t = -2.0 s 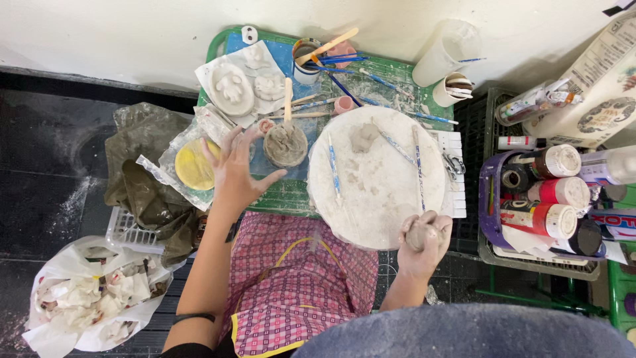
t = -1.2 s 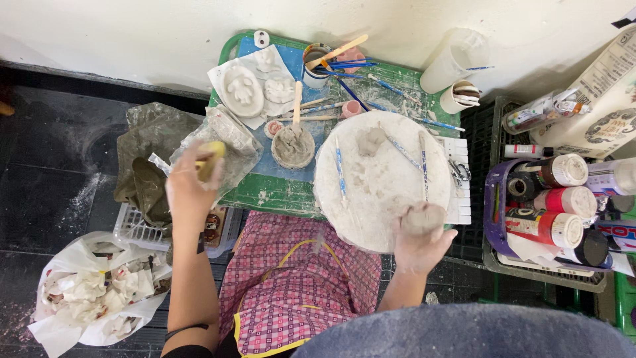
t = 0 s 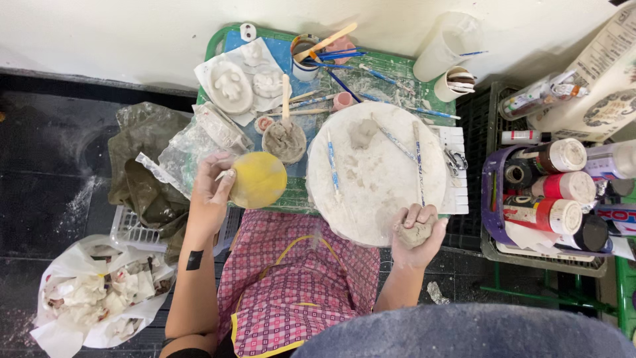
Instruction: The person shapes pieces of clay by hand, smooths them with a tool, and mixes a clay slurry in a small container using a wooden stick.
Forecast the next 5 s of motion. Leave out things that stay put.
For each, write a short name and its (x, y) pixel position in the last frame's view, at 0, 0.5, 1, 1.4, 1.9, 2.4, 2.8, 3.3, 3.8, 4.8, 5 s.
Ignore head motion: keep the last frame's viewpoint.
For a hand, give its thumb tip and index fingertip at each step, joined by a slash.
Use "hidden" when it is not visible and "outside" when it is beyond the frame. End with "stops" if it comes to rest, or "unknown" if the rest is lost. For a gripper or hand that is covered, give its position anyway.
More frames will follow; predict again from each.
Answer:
yellow round plastic lid: (256, 180) (384, 67) (388, 73) (376, 57) stops
ball of gray clay: (413, 233) (410, 235) (410, 236) (409, 229) (374, 215) (270, 220) (209, 202) (223, 170) (221, 167) (184, 182) hidden
clear plastic bag of clay: (202, 145) (202, 145) (202, 145) (202, 145) (202, 145) (180, 153) (180, 161) (195, 174) (187, 175) (181, 187) (178, 174)
left hand: (233, 174)/(230, 157) (377, 54)/(382, 32) (399, 49)/(420, 22) (237, 155)/(229, 129) (204, 197)/(189, 171) (172, 176)/(160, 175) (174, 173)/(156, 169) (173, 187)/(127, 168) (165, 206)/(153, 181) (181, 236)/(177, 217) (174, 231)/(168, 214)
right hand: (448, 220)/(422, 222) (437, 220)/(415, 223) (434, 224)/(412, 226) (431, 217)/(412, 216) (386, 203)/(378, 194) (253, 233)/(253, 213) (194, 213)/(204, 164) (212, 160)/(205, 148) (202, 167)/(216, 138) (171, 186)/(169, 173) (186, 190)/(161, 166)

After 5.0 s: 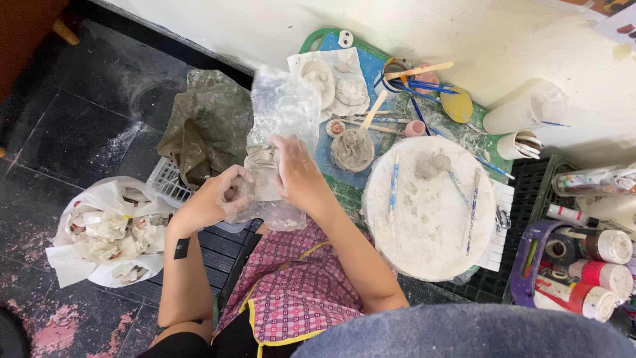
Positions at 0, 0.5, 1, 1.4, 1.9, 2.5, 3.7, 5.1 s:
left hand: (250, 201)/(249, 184) (248, 203)/(249, 194) (252, 189)/(248, 166) (260, 156)/(254, 152) (251, 156)/(247, 153) (259, 147)/(255, 147) (266, 181)/(256, 173) (270, 155)/(232, 119)
right hand: (276, 168)/(268, 140) (281, 163)/(274, 147) (277, 169)/(276, 151) (288, 196)/(287, 156) (280, 170)/(285, 158) (282, 183)/(304, 164) (283, 188)/(289, 168) (303, 153)/(323, 131)

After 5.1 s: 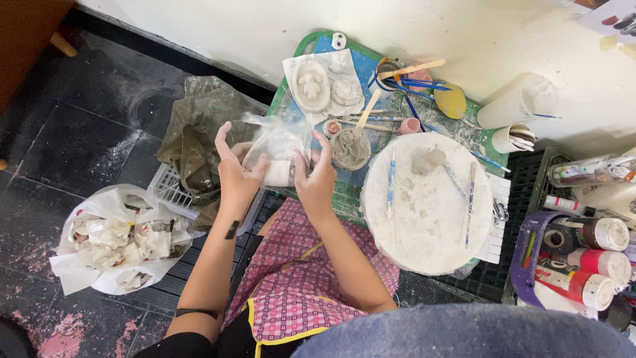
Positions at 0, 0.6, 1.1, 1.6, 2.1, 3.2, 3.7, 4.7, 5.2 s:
clear plastic bag of clay: (278, 154) (277, 154) (277, 139) (276, 146) (276, 160) (289, 145) (276, 140) stops
small dark container of clay slurry: (350, 148) (350, 148) (350, 148) (350, 148) (350, 148) (350, 148) (353, 154) (337, 160) (336, 158)
wooden stirring stick: (368, 110) (368, 110) (368, 110) (368, 110) (368, 110) (368, 110) (370, 115) (367, 140) (368, 147)
left hand: (265, 157)/(226, 123) (259, 158)/(261, 148) (288, 172)/(273, 147) (269, 178)/(277, 151) (271, 177)/(265, 152) (319, 162)/(310, 120) (360, 181)/(339, 123) (341, 188)/(328, 127) (341, 185)/(327, 127)
right hand: (297, 154)/(316, 132) (293, 160)/(305, 138) (298, 155)/(311, 135) (275, 179)/(271, 153) (282, 182)/(292, 147) (311, 192)/(317, 169) (367, 113)/(375, 102) (368, 134)/(370, 133) (368, 140)/(368, 138)

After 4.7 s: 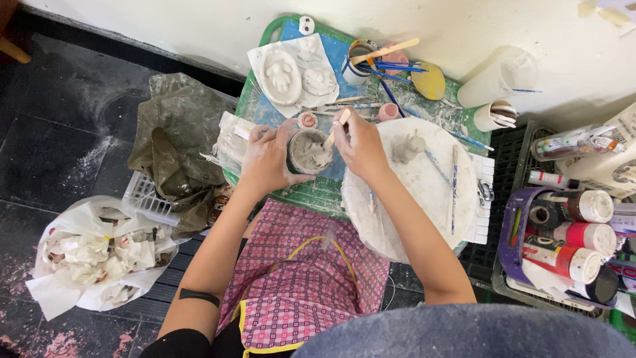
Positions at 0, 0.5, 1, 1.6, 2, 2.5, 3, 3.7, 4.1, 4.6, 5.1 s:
wooden stirring stick: (336, 129) (339, 136) (341, 132) (345, 135) (355, 135) (354, 143) (318, 182) (353, 189) (336, 156) (340, 159) (349, 151)
left hand: (314, 181)/(294, 119) (314, 178)/(293, 118) (314, 179)/(294, 119) (314, 179)/(298, 123) (314, 179)/(296, 123) (314, 179)/(297, 124) (305, 182)/(302, 127) stops
right hand: (336, 123)/(338, 122) (338, 128)/(339, 126) (344, 120)/(339, 121) (347, 124)/(346, 118) (358, 124)/(356, 120) (360, 134)/(354, 132) (315, 206)/(317, 198) (366, 199)/(360, 201) (335, 158)/(336, 152) (354, 136)/(343, 158) (360, 143)/(359, 146)

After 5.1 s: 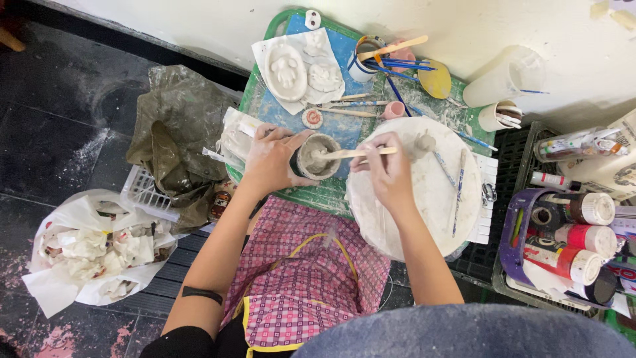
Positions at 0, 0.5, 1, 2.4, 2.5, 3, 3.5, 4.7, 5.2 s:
wooden stirring stick: (356, 153) (338, 157) (345, 155) (353, 150) (351, 147) (345, 148) (343, 153) (349, 148) (343, 156)
right hand: (367, 145)/(366, 147) (337, 151)/(332, 156) (353, 155)/(348, 148) (367, 132)/(355, 147) (366, 129)/(355, 143) (347, 137)/(345, 141) (345, 161)/(343, 151) (349, 141)/(345, 144) (348, 165)/(340, 158)

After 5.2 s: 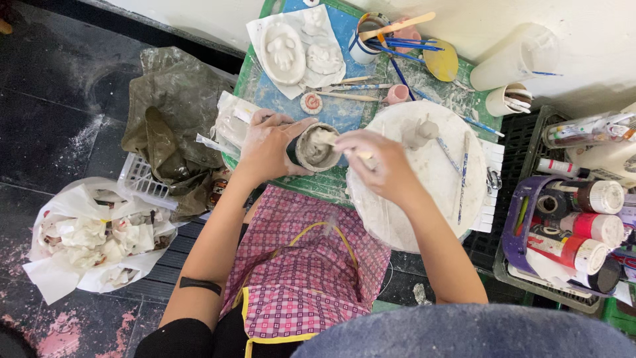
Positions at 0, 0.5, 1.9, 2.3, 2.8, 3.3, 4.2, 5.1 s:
wooden stirring stick: (344, 146) (346, 159) (348, 144) (343, 130) (343, 134) (350, 136) (363, 126) (321, 169)
right hand: (349, 155)/(340, 148) (357, 166)/(350, 161) (354, 122)/(341, 149) (344, 128)/(336, 131) (347, 129)/(347, 128) (354, 123)/(348, 133) (362, 115)/(365, 108) (334, 197)/(332, 182)

